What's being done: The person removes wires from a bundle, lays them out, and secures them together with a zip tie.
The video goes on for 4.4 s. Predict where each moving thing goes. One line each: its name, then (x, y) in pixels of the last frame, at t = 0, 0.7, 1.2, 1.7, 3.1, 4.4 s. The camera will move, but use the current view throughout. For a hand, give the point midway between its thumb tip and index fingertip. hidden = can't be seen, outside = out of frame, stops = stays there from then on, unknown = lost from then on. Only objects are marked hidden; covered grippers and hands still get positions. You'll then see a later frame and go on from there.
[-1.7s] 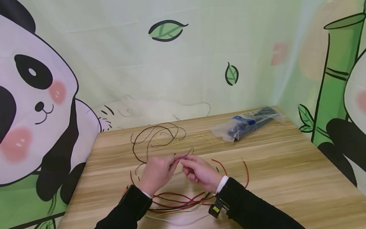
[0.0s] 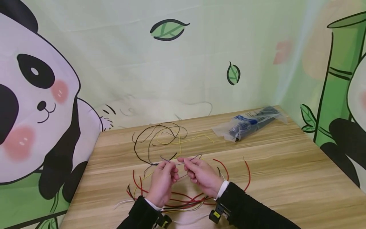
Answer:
purple wire: (180, 164) (181, 148) (173, 150) (174, 157) (184, 200) (182, 201)
left hand: (173, 160) (142, 160) (122, 161) (112, 166) (139, 190) (139, 188)
right hand: (179, 156) (203, 133) (223, 131) (241, 137) (228, 162) (237, 162)

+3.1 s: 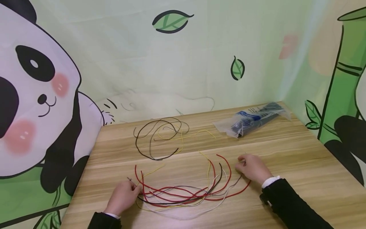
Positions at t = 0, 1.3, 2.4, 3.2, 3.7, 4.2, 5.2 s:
black wire: (142, 128) (142, 128) (142, 128) (139, 132) (141, 135) (144, 141) (168, 159)
left hand: (141, 185) (141, 183) (161, 155) (161, 154) (161, 156) stops
right hand: (230, 159) (240, 159) (170, 154) (167, 154) (175, 152) (188, 150) (221, 142)

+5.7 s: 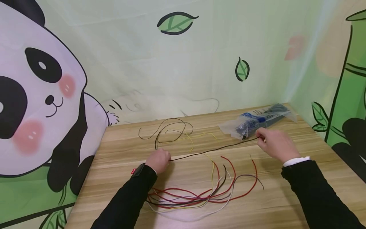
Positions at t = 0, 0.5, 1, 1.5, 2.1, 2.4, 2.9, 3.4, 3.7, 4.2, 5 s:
black wire: (197, 154) (221, 149) (233, 149) (216, 160) (192, 197) (190, 201) stops
left hand: (168, 158) (168, 158) (170, 154) (157, 144) (138, 173) (136, 178) (138, 180) (139, 180) (139, 181) (149, 173) (165, 151)
right hand: (250, 136) (284, 131) (295, 126) (282, 132) (250, 157) (245, 162) (242, 164) (240, 164) (242, 161) (240, 151) (173, 151)

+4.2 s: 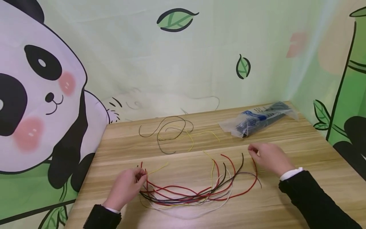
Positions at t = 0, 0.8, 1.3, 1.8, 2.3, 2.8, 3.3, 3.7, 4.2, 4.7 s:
thin green wire: (162, 128) (162, 128) (162, 128) (163, 128) (161, 130) (161, 137) (174, 153) (195, 146) (220, 140) (237, 141)
left hand: (148, 171) (165, 149) stops
right hand: (240, 149) (173, 149) (173, 152) (175, 151) (181, 151) (193, 140) (212, 132) (234, 129) (271, 126) (299, 126)

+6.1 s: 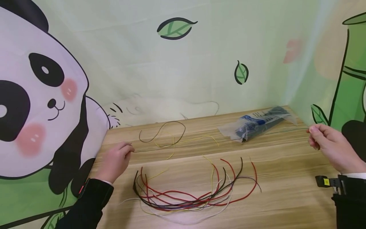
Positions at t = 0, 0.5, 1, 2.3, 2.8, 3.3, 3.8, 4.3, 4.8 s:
thin green wire: (217, 140) (197, 181) (194, 164) (191, 190) (191, 191) (191, 193) stops
left hand: (134, 148) (125, 163) (132, 165) (139, 173) (168, 179) (175, 187) (174, 187) (172, 156) (175, 149)
right hand: (296, 130) (266, 149) (260, 137) (235, 150) (205, 174) (197, 188) (198, 188) (194, 177) (194, 178)

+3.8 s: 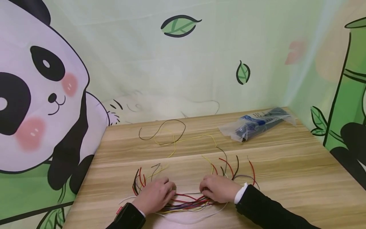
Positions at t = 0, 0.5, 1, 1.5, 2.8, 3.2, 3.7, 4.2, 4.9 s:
thin yellow wire: (179, 141) (179, 141) (180, 140) (186, 139) (181, 145) (203, 163) (184, 163) (175, 163) (189, 205)
left hand: (174, 185) (173, 154) (175, 147) (180, 140) (183, 178) (164, 183) (128, 175) (107, 178) (132, 173)
right hand: (198, 186) (195, 175) (194, 177) (195, 171) (188, 168) (203, 153) (218, 145) (235, 143) (239, 152)

